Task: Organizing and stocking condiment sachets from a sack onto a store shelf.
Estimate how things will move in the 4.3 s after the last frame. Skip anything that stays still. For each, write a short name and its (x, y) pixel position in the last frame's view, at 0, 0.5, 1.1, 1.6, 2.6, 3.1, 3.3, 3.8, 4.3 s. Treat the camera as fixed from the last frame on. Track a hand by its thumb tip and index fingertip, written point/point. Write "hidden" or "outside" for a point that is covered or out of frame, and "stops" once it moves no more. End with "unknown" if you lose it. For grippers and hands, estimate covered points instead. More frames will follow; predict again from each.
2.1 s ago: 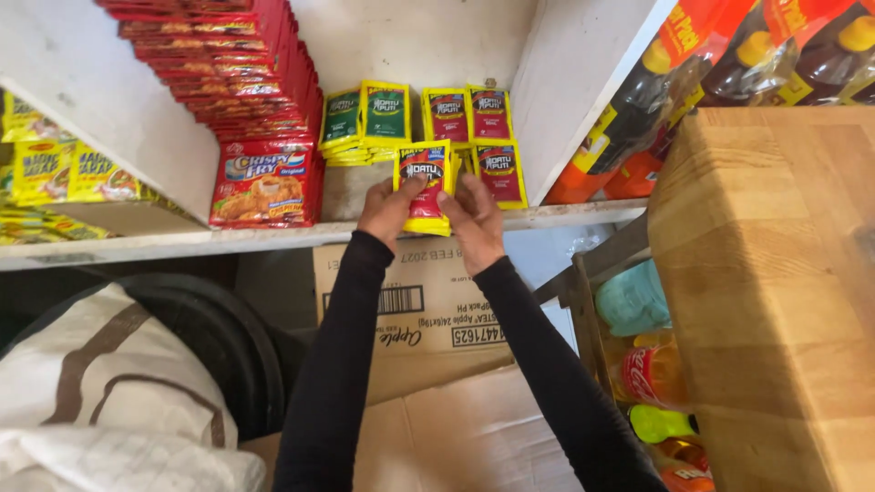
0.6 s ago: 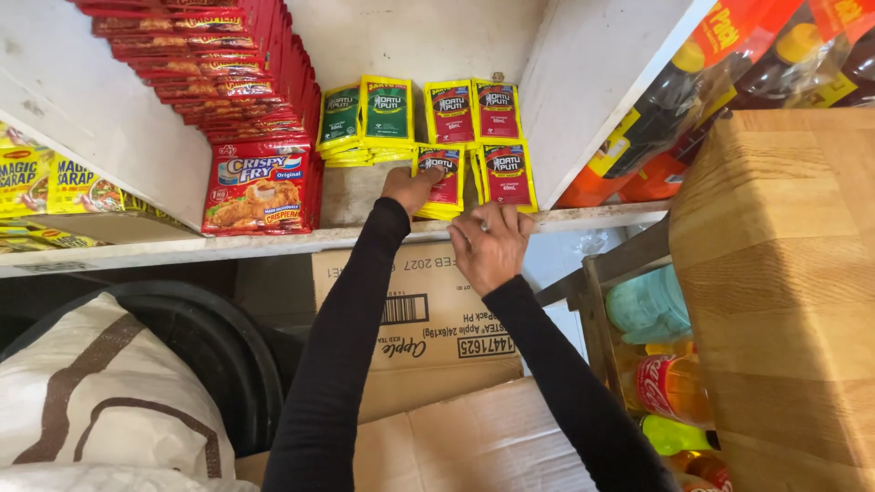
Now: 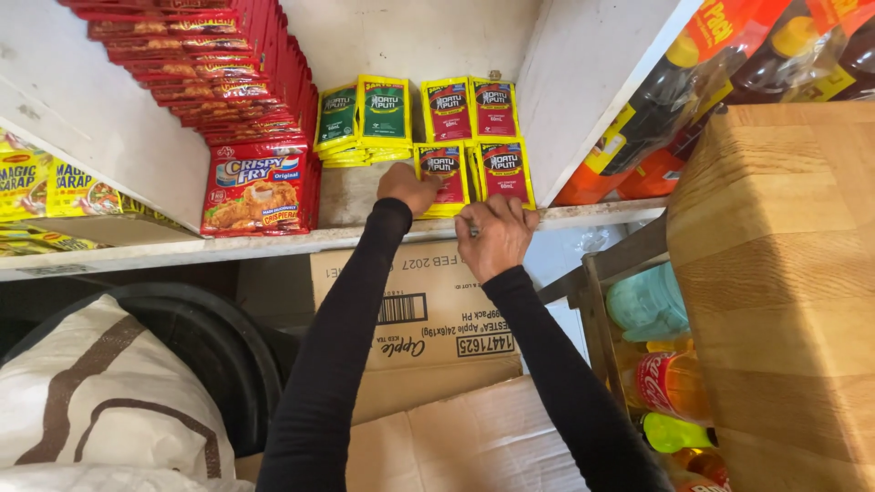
left hand: (441, 179)/(419, 188) (456, 180)/(436, 181) (468, 194)/(430, 160) (452, 196)/(435, 177) (418, 146)/(413, 136) (406, 173)/(405, 163) (404, 175)/(403, 165) (407, 183)/(403, 166) (407, 186)/(400, 171)
right hand: (460, 221)/(465, 221) (480, 229)/(487, 213) (480, 230)/(498, 196) (482, 224)/(493, 189) (470, 209)/(476, 173) (483, 86)/(472, 98) (487, 72)/(479, 85) (480, 74)/(483, 84) (464, 70)/(468, 80)

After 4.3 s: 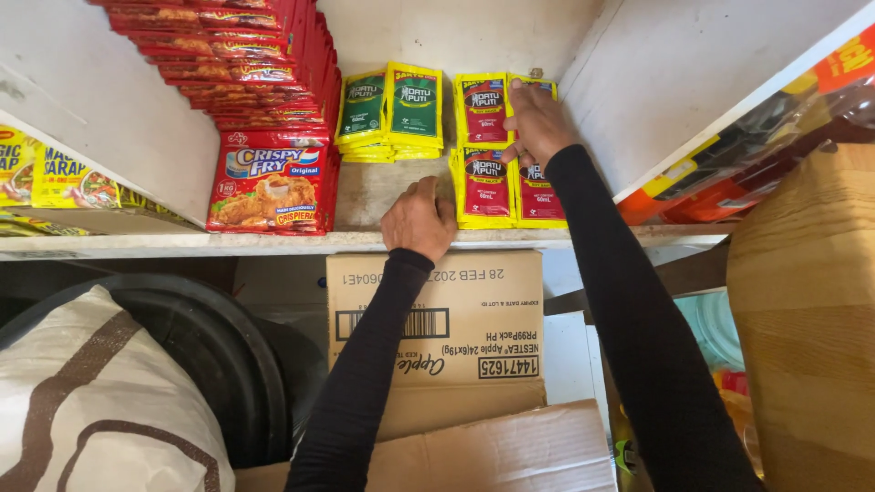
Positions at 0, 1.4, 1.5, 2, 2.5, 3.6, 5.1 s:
stack of red and yellow Datu Puti sachets: (485, 184) (485, 184) (485, 184) (485, 184) (491, 189) (487, 190) (481, 241)
left hand: (439, 202)/(433, 184) (439, 200)/(432, 193) (438, 197)/(432, 189) (439, 193)/(440, 187) (472, 219)/(458, 232) (462, 181)/(455, 180) outside
right hand: (517, 81)/(515, 90) (499, 136)/(505, 112) (480, 153)/(494, 114) (472, 240)/(488, 169) (521, 240)/(522, 209) (523, 238)/(520, 226) (436, 488)/(441, 456)

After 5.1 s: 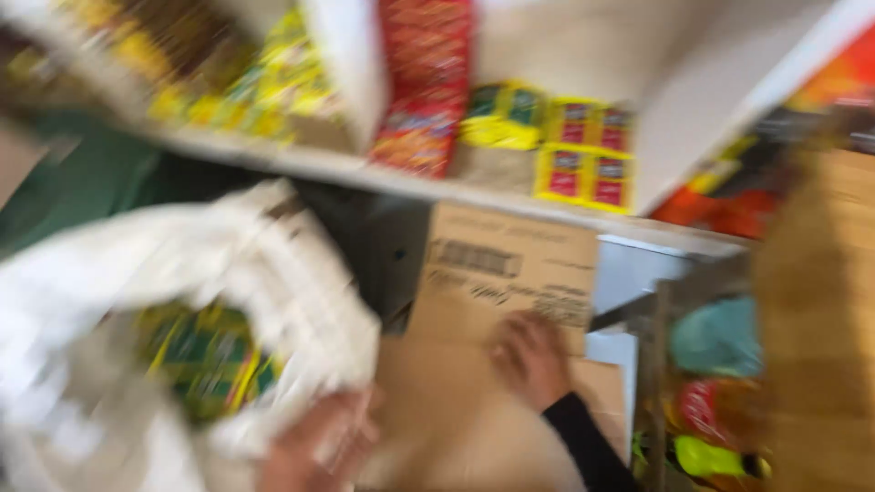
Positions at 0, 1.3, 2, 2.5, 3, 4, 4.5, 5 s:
bunch of red and yellow Datu Puti sachets: hidden hidden (204, 355) (380, 449) (511, 384) (502, 367) (508, 355) (488, 357)
red and yellow Datu Puti sachet: hidden hidden hidden hidden hidden (587, 406) (596, 371) (596, 371)
left hand: (360, 425)/(359, 397) (283, 280)/(268, 250) (170, 337)/(173, 322) (364, 472)/(351, 442) (500, 396)/(497, 391) (474, 370)/(467, 364) (486, 326)/(479, 324) (478, 327)/(481, 327)
right hand: (497, 350)/(506, 330) (476, 370)/(483, 345) (482, 376)/(485, 351) (468, 423)/(466, 378) (525, 385)/(510, 370) (553, 362)/(557, 359) (549, 355)/(549, 351) (597, 336)/(578, 319)

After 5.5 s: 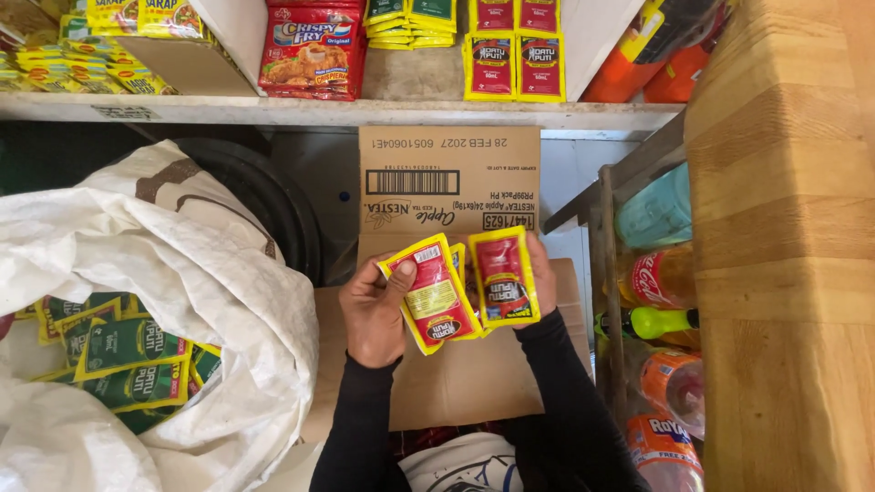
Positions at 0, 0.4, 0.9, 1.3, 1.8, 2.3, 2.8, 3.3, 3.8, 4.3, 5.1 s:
bunch of red and yellow Datu Puti sachets: (458, 287) (481, 291) (507, 286) (511, 276) (504, 295) (509, 294) (494, 274) (496, 278) (501, 274) (493, 281) (467, 282)
left hand: (408, 266)/(411, 259) (451, 297)/(457, 288) (456, 328)/(463, 312) (399, 274)/(395, 255) (498, 366)/(519, 353) (462, 301)/(471, 280) (521, 306)/(501, 273) (448, 260)/(451, 249) (477, 267)/(484, 257) (479, 321)/(499, 288) (463, 240)/(457, 227)
right hand: (530, 233)/(481, 235) (501, 244)/(449, 250) (514, 243)/(478, 232) (522, 243)/(479, 249) (512, 256)/(466, 244) (505, 245)/(467, 253) (512, 246)/(482, 251) (523, 230)/(483, 229) (549, 240)/(476, 230) (514, 245)/(475, 245) (480, 270)/(466, 263)

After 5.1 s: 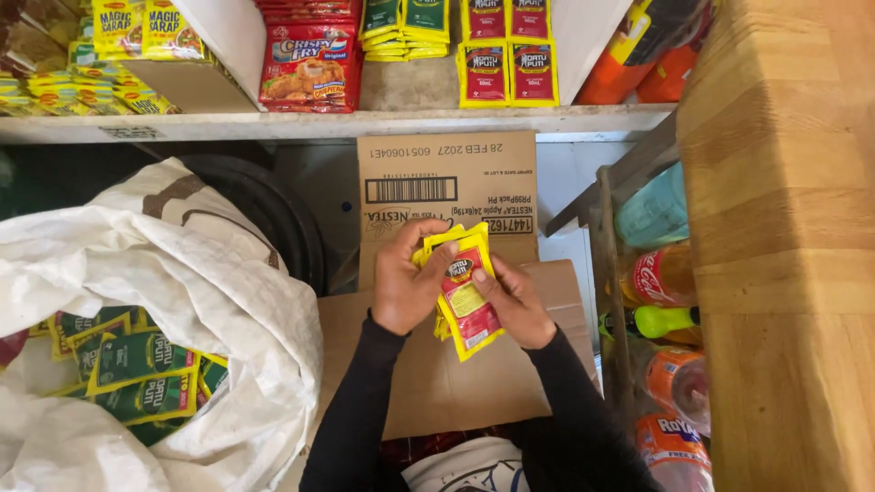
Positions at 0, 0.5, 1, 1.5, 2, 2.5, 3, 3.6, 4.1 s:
bunch of red and yellow Datu Puti sachets: (463, 287) (511, 278) (489, 292) (488, 274) (496, 266) (503, 250) (522, 210) (531, 147) (524, 139)
red and yellow Datu Puti sachet: hidden hidden hidden hidden hidden hidden hidden (531, 151) (524, 73)
left hand: (457, 246)/(451, 233) (520, 316)/(498, 271) (481, 279)/(481, 250) (471, 270)/(455, 252) (484, 270)/(452, 229) (488, 255)/(460, 218) (510, 217)/(496, 199) (512, 136)/(507, 137) (513, 62)/(511, 69)
right hand: (477, 275)/(463, 268) (520, 256)/(486, 250) (484, 274)/(489, 240) (498, 270)/(482, 260) (512, 255)/(493, 242) (510, 242)/(503, 222) (523, 209)/(521, 195) (535, 141)/(534, 132) (543, 122)/(534, 102)

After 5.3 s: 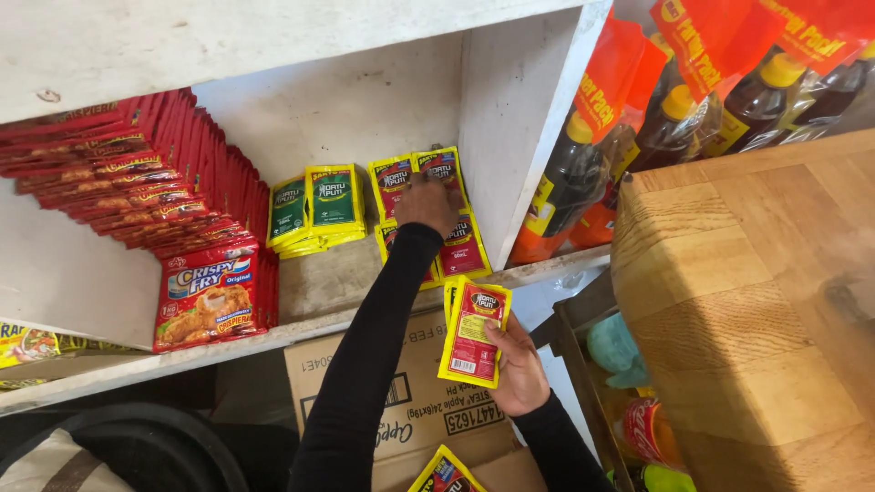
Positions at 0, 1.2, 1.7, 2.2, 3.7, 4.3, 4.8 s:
bunch of red and yellow Datu Puti sachets: (473, 332) (479, 330) (494, 322) (491, 323) (481, 330) (476, 329) (442, 334)
red and yellow Datu Puti sachet: (477, 333) (483, 332) (437, 272) (396, 177) (401, 188) (400, 185) (434, 219)
left hand: (455, 198)/(435, 189) (446, 314)/(438, 301) (421, 267)/(423, 260) (384, 180)/(380, 173) (376, 216)/(377, 207) (399, 190)/(403, 181) (403, 229)/(411, 228)
right hand: (491, 324)/(480, 304) (487, 333)/(489, 302) (511, 314)/(502, 298) (504, 313)/(495, 298) (498, 323)/(490, 304) (493, 321)/(485, 306) (488, 303)/(431, 312)

